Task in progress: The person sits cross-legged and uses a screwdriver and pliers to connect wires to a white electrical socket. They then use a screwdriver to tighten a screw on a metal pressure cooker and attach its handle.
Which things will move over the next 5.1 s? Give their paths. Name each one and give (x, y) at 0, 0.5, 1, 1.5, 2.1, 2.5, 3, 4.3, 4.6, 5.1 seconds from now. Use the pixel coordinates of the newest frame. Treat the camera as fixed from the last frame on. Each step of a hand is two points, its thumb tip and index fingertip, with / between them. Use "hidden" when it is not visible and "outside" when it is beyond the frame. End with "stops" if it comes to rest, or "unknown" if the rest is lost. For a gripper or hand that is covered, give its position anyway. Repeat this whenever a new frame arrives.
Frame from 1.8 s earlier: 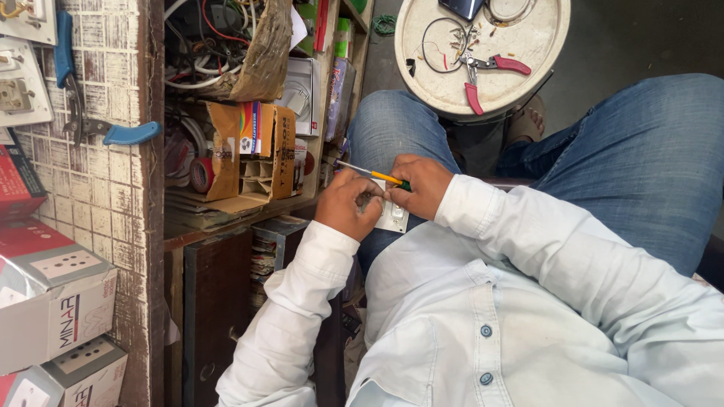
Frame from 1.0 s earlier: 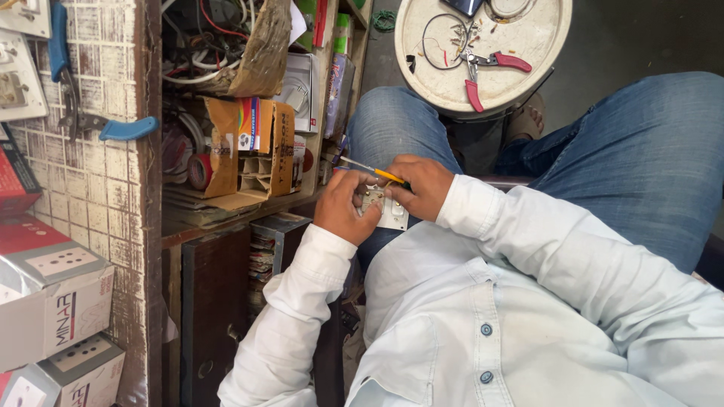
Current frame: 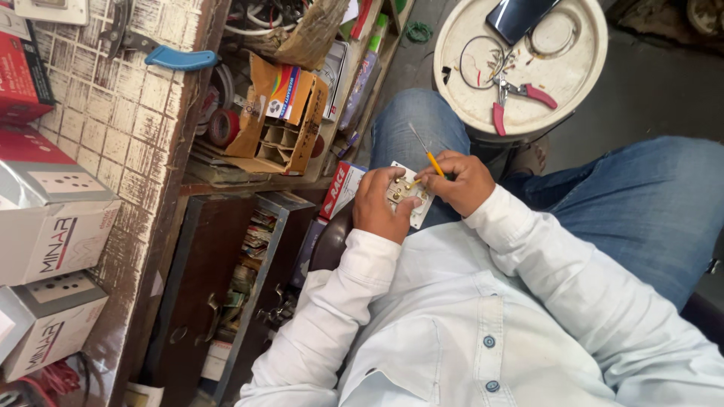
yellow and green screwdriver: (432, 161) (464, 178) (456, 183) (452, 183) (454, 189) (453, 189) (452, 193) (555, 222) (595, 194) outside
white electrical socket plate: (407, 194) (400, 188) (401, 185) (402, 184) (403, 183) (402, 183) (403, 183) (484, 107) (490, 97) (490, 100)
left hand: (417, 200)/(399, 173) (409, 193)/(405, 174) (410, 193)/(413, 180) (411, 191)/(413, 179) (412, 190)/(413, 179) (412, 190)/(415, 180) (412, 189)/(414, 179) (502, 107)/(498, 96) (499, 97)/(502, 88) (509, 84)/(509, 77)
right hand: (425, 181)/(417, 178) (499, 200)/(476, 168) (494, 191)/(481, 182) (499, 194)/(476, 185) (476, 209)/(491, 188) (472, 210)/(483, 193) (467, 208)/(475, 189) (557, 249)/(560, 235) (601, 218)/(597, 208) outside

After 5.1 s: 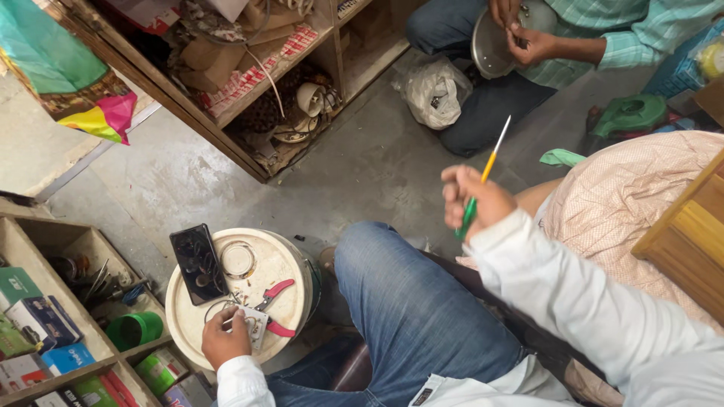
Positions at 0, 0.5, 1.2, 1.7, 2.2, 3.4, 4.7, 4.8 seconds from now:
yellow and green screwdriver: (488, 168) (459, 189) (554, 104) (524, 140) (478, 135) hidden (397, 281) (377, 323)
white electrical socket plate: (248, 326) (242, 324) (240, 326) (242, 326) (241, 316) (233, 322) stops
metal pressure cooker pot: (507, 37) (507, 37) (497, 118) (487, 150) (405, 163) outside outside outside
left hand: (239, 313)/(233, 310) (265, 316)/(262, 312) (258, 314)/(260, 315) (258, 316)/(259, 317) (238, 308)/(236, 299) outside outside outside
right hand: (455, 172)/(441, 178) (435, 190)/(419, 196) (532, 102)/(533, 110) (495, 134)/(502, 140) (458, 175)/(445, 155) unknown

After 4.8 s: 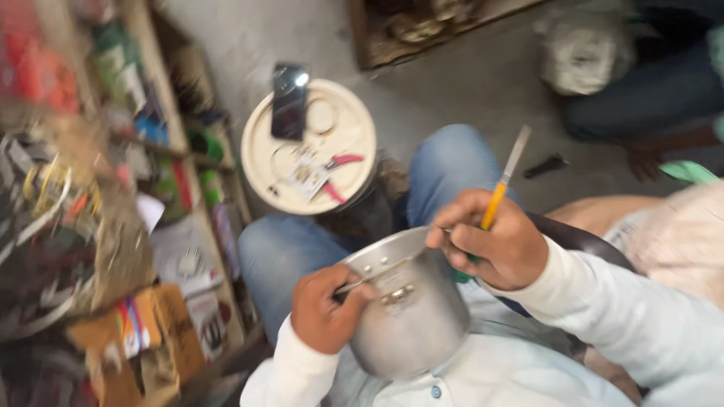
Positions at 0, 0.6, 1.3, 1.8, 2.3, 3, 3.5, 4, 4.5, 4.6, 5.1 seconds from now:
yellow and green screwdriver: (493, 207) (472, 221) (474, 221) (482, 229) (481, 301) (468, 315) (460, 305) (470, 299) (471, 277) (470, 278) (465, 277)
metal pressure cooker pot: (402, 303) (389, 294) (391, 293) (387, 292) (369, 293) (360, 294) (358, 291) (336, 281) (334, 273) stops
long metal screw: hidden (431, 253) (432, 253) (429, 257) (408, 284) (407, 283) (414, 281) (424, 274) (431, 268) stops
left hand: (371, 285)/(357, 290) (379, 286)/(353, 295) (386, 291)/(356, 297) (387, 284)/(355, 291) (389, 285)/(354, 300) (386, 284)/(356, 295) (386, 283)/(359, 289) (392, 304)/(373, 290) (388, 305)/(377, 272) stops
right hand: (465, 228)/(452, 221) (446, 251)/(441, 239) (448, 251)/(444, 238) (443, 263)/(440, 247) (425, 291)/(416, 277) (419, 287)/(410, 280) (416, 290)/(421, 272) (430, 280)/(433, 265) (429, 278)/(438, 261) (429, 275)/(436, 260) (430, 269)/(440, 267)

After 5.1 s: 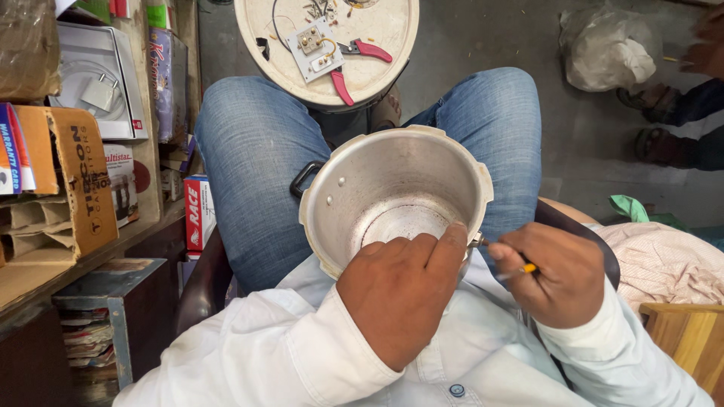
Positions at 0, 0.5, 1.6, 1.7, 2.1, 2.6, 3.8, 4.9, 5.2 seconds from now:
yellow and green screwdriver: (528, 268) (534, 265) (535, 275) (545, 282) (547, 275) (542, 252) (547, 269) (492, 230) (490, 225)
metal pressure cooker pot: (396, 210) (395, 211) (406, 213) (406, 214) (412, 216) (421, 213) (430, 209) (467, 219) (429, 195)
long metal screw: (489, 243) (491, 247) (494, 249) (496, 249) (500, 247) (506, 240) (507, 237) hidden hidden
left hand: (454, 271)/(455, 231) (450, 276)/(454, 234) (449, 275)/(461, 229) (447, 271)/(461, 227) (451, 276)/(489, 223) (488, 258)/(502, 219) (490, 265)/(509, 226) (471, 252)/(489, 229) (401, 202)/(405, 168)
right hand: (490, 245)/(499, 245) (491, 251)/(501, 245) (491, 261)/(508, 250) (494, 267)/(511, 243) (501, 258)/(511, 249) (495, 255)/(512, 229) (508, 247)/(518, 234) (481, 256)/(491, 231) (482, 248)/(489, 228)

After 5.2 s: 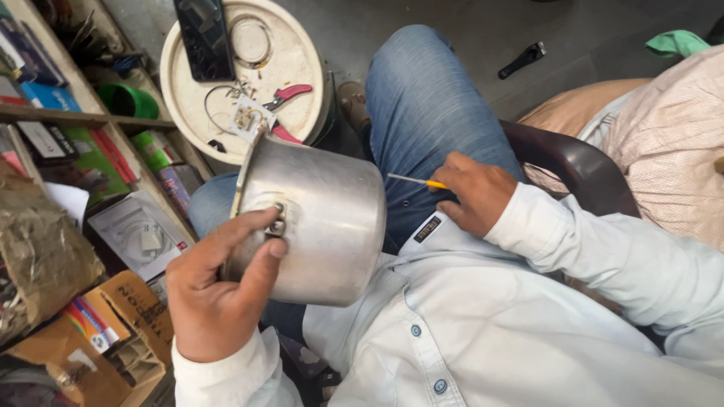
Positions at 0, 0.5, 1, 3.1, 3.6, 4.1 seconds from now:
yellow and green screwdriver: (436, 184) (410, 206) (460, 165) (496, 99) (505, 61) (479, 250)
metal pressure cooker pot: (308, 222) (281, 250) (352, 250) hidden (345, 197) (318, 188)
black pressure cooker handle: (521, 60) (521, 60) (521, 60) (525, 73) (476, 31) (407, 259)
left hand: (284, 244)/(270, 216) (237, 297)/(225, 266) (360, 288)/(364, 238) unknown
right hand: (440, 209)/(436, 187) (422, 212)/(413, 201) (417, 185)/(413, 175) (513, 77)/(508, 81) (502, 80)/(476, 79) (464, 252)/(440, 217)

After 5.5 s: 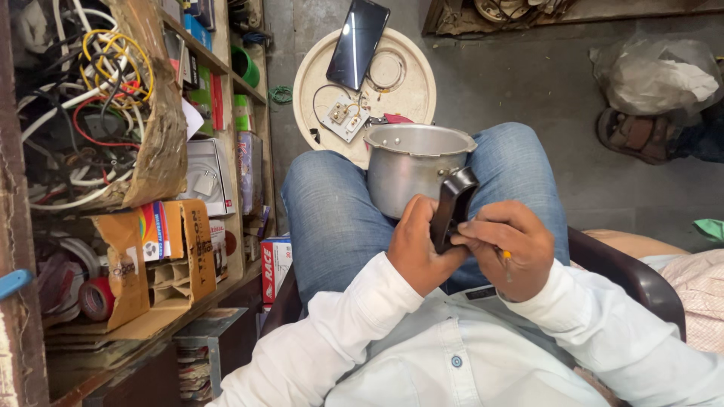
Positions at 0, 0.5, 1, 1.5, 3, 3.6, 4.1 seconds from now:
yellow and green screwdriver: (506, 256) (494, 229) (497, 247) (492, 229) (563, 177) (550, 163) (557, 173)
metal pressure cooker pot: (416, 170) (416, 170) (416, 170) (416, 170) (416, 170) (406, 168) (460, 208)
black pressure cooker handle: (452, 209) (455, 196) (455, 193) (458, 194) (523, 162) (524, 144) (534, 139)
left hand: (463, 243)/(444, 217) (478, 256)/(454, 224) (475, 258)/(459, 217) (457, 233)/(464, 225) (183, 303)/(150, 293) (436, 174)/(423, 171) (449, 194)/(435, 186)
right hand: (461, 232)/(467, 226) (460, 229)/(459, 221) (474, 237)/(456, 223) (471, 239)/(460, 221) (528, 180)/(525, 178) (505, 168)/(508, 165) (507, 180)/(513, 168)

